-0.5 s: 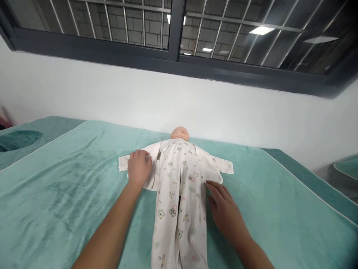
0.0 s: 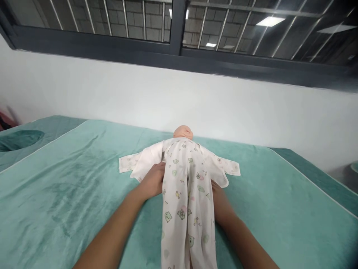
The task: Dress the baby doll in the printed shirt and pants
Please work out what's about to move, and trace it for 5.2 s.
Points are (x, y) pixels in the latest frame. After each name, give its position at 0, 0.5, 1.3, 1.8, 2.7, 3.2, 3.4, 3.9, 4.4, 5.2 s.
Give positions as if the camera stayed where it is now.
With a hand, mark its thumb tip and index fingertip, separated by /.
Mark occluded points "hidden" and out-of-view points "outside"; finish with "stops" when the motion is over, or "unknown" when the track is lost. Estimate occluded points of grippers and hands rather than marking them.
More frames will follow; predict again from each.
white printed baby shirt: (181, 158) (181, 158) (185, 166) (188, 163) (183, 168) stops
white printed baby pants: (188, 202) (189, 206) (186, 210) stops
left hand: (174, 182)/(177, 176) (177, 188)/(180, 180) (141, 169)/(136, 166) (158, 153)/(158, 157) (180, 137)/(180, 142) (184, 138)/(185, 141) (188, 137)/(187, 140) (186, 139)/(185, 140) (187, 138)/(185, 139) (181, 141)/(186, 141)
right hand: (195, 192)/(187, 184) (196, 195)/(190, 187) (226, 183)/(222, 180) (230, 156)/(226, 163) (189, 139)/(190, 144) (190, 138)/(187, 140) (191, 140)/(189, 141) (189, 143)/(186, 142) (186, 145)/(181, 148) (189, 145)/(187, 144)

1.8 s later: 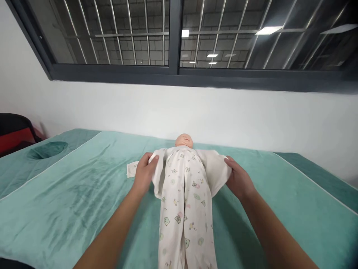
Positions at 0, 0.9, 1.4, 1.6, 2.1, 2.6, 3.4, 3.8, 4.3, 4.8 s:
white printed baby shirt: (185, 167) (183, 172) stops
left hand: (159, 158)/(159, 162) (180, 144)/(180, 148) (183, 145)/(184, 147) (186, 144)/(186, 147) (184, 145)/(184, 147) (185, 145)/(184, 146) (180, 147)/(185, 148) (180, 150)/(184, 149) (178, 152)/(185, 151) (177, 152)/(181, 152)
right hand: (223, 160)/(221, 167) (188, 146)/(189, 150) (188, 145)/(186, 147) (189, 146)/(188, 147) (187, 149)/(186, 148) (185, 151)/(181, 154) (188, 151)/(186, 151) (186, 157)/(184, 152) stops

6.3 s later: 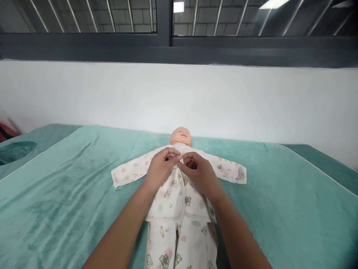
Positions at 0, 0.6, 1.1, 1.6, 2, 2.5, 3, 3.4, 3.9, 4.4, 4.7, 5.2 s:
left hand: (183, 156)/(181, 156) (177, 164)/(179, 154) (177, 158)/(177, 156) (178, 163)/(179, 156) (176, 165)/(179, 158) (175, 165)/(178, 155) (179, 159)/(175, 155) stops

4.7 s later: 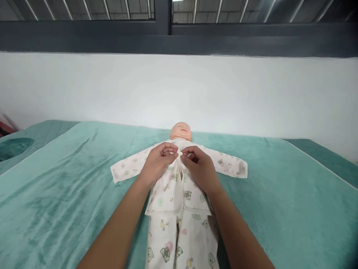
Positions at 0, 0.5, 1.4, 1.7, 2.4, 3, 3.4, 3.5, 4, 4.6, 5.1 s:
left hand: (179, 154)/(178, 151) (179, 154)/(177, 151) (178, 173)/(180, 176) (183, 178)/(181, 179) (184, 170)/(181, 175) (185, 170)/(178, 175) (186, 170)/(179, 178) (186, 171)/(180, 179) (184, 170)/(179, 178) (182, 169)/(178, 174) (161, 180)/(156, 185)
right hand: (184, 158)/(182, 155) (184, 157)/(180, 154) (181, 175)/(191, 184) (185, 179)/(192, 180) (187, 171)/(190, 175) (187, 170)/(186, 173) (182, 176)/(186, 170) (181, 175)/(187, 171) (185, 171)/(185, 169) (184, 169)/(186, 168) (194, 205)/(201, 205)

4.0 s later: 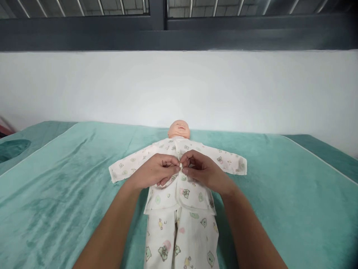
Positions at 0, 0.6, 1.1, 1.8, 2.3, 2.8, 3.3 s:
white printed baby shirt: (180, 173) (179, 173) (179, 178) (180, 181) (178, 180) (180, 179) (179, 174)
left hand: (182, 169)/(177, 176) (179, 167)/(176, 173) (159, 178)/(154, 184) (150, 212)/(150, 217) (145, 207)/(140, 222) (150, 213)/(143, 227) (115, 170)/(109, 170)
right hand: (183, 169)/(183, 167) (182, 167)/(184, 166) (193, 203)/(199, 203) (212, 227)/(208, 224) (213, 221)/(213, 223) (216, 225)/(223, 231) (247, 175)/(248, 174)

